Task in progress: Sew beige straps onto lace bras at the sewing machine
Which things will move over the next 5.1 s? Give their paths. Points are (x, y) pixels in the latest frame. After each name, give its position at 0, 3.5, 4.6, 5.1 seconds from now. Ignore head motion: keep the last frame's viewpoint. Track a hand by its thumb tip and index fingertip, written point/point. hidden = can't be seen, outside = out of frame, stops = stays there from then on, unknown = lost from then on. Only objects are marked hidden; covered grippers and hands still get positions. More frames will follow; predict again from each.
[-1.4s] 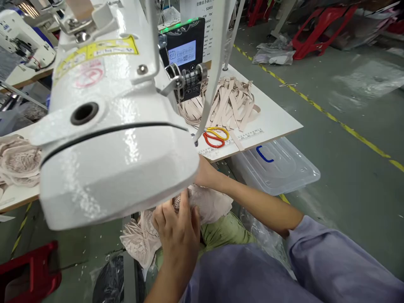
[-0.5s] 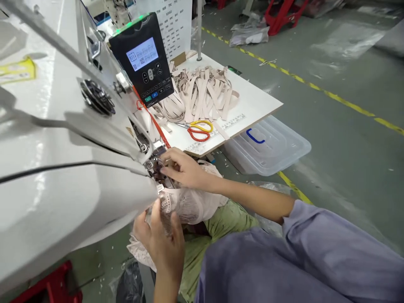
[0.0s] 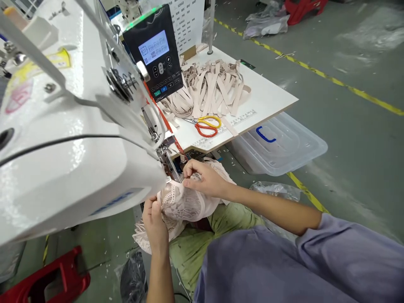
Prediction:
beige lace bra: (188, 200) (183, 216) (183, 213) (186, 207)
left hand: (156, 200)/(162, 196) (186, 234)/(191, 220) (177, 226)/(180, 225) (187, 228)/(180, 214)
right hand: (182, 183)/(189, 177) (186, 218)/(189, 217) (199, 226)/(194, 229) (191, 224)/(192, 227)

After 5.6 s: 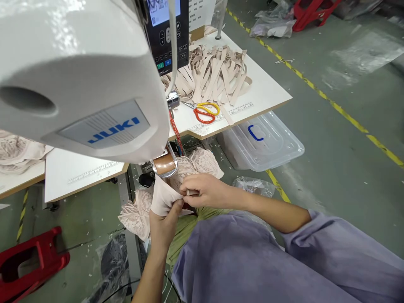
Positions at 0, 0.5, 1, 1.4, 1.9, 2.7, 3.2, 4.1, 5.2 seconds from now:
beige lace bra: (182, 178) (182, 178) (180, 176) (183, 175) (185, 174) (163, 193) (174, 175) (174, 172) (184, 171)
left hand: (184, 197)/(178, 186) (182, 194)/(178, 185) (179, 196)/(179, 187) (182, 195)/(183, 200) (184, 191)/(181, 192) (127, 235)/(130, 188) (168, 188)/(167, 170) (172, 181)/(167, 165) (172, 176)/(162, 161)
right hand: (187, 197)/(185, 200) (185, 193)/(187, 197) (193, 191)/(189, 186) (189, 192)/(186, 189) (187, 191)/(185, 191) (174, 185)/(170, 186) (170, 163)/(180, 160) (175, 156)/(169, 159) unknown

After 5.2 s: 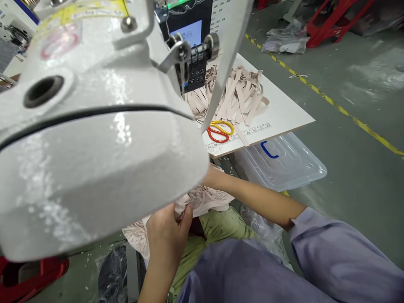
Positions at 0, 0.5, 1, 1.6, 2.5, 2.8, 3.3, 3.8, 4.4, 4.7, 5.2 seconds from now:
beige lace bra: (199, 200) (204, 197) (200, 196) (198, 196) (214, 203) (207, 202) (202, 202) (204, 198) (196, 212) (188, 217) (188, 216)
red and yellow scissors: (218, 131) (218, 131) (218, 131) (218, 131) (218, 131) (218, 131) (218, 131) (218, 131) (218, 135) (230, 232) (209, 237)
left hand: (186, 204)/(175, 186) (186, 203)/(174, 186) (186, 203)/(174, 184) (184, 206)/(162, 188) (203, 238)/(202, 228) (189, 223)/(193, 235) (186, 226)/(191, 235) (185, 221)/(188, 232) (170, 225)/(177, 233) (167, 225)/(175, 233) (171, 227)/(177, 237)

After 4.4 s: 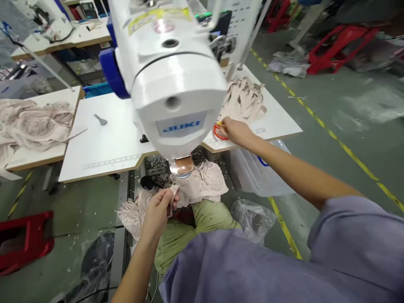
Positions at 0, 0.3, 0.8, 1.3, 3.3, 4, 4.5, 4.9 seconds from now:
beige lace bra: (196, 183) (189, 186) (189, 186) (186, 186) (192, 180) (195, 172) (198, 174) (200, 176)
red and yellow scissors: (220, 130) (223, 204) (207, 203) (204, 206) (223, 125) stops
left hand: (173, 190)/(177, 199) (171, 190)/(175, 199) (174, 192)/(177, 202) (170, 192)/(170, 202) (203, 229)/(167, 184) (189, 182)/(183, 164) (186, 180)/(180, 162) (187, 179)/(181, 161)
right hand: (221, 132)/(224, 127) (225, 206)/(217, 195) (206, 207)/(198, 198) (203, 216)/(196, 200) (201, 175)/(194, 181) (185, 142)/(183, 142) unknown

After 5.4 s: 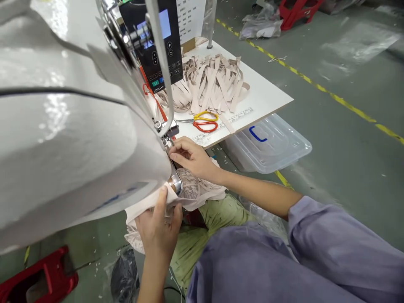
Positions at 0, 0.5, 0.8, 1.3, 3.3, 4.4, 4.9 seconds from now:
beige lace bra: (186, 192) (187, 193) (188, 192) (189, 188) (206, 182) (198, 252) (219, 196)
left hand: (175, 202)/(165, 187) (180, 201)/(170, 185) (183, 201)/(173, 182) (200, 214)/(166, 201) unknown
right hand: (171, 155)/(171, 155) (184, 174)/(185, 175) (188, 180)/(189, 176) (187, 195)/(188, 186) (266, 146)/(267, 143) (208, 297)/(223, 274) (216, 106)/(219, 114)

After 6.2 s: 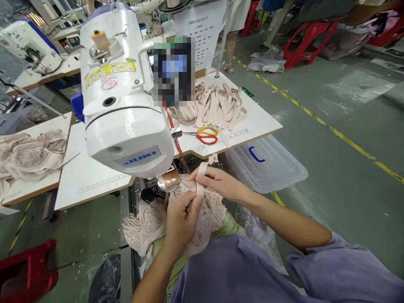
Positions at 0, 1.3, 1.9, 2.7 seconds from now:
beige lace bra: (203, 215) (186, 200) (198, 205) (192, 202)
beige strap: (201, 178) hidden (204, 104) hidden
left hand: (194, 197)/(200, 199) (169, 187)/(167, 178) (177, 204)/(164, 192) (165, 206)/(155, 199)
right hand: (195, 175)/(190, 178) (170, 158)/(170, 157) (202, 105)/(205, 105) (210, 179)/(209, 183)

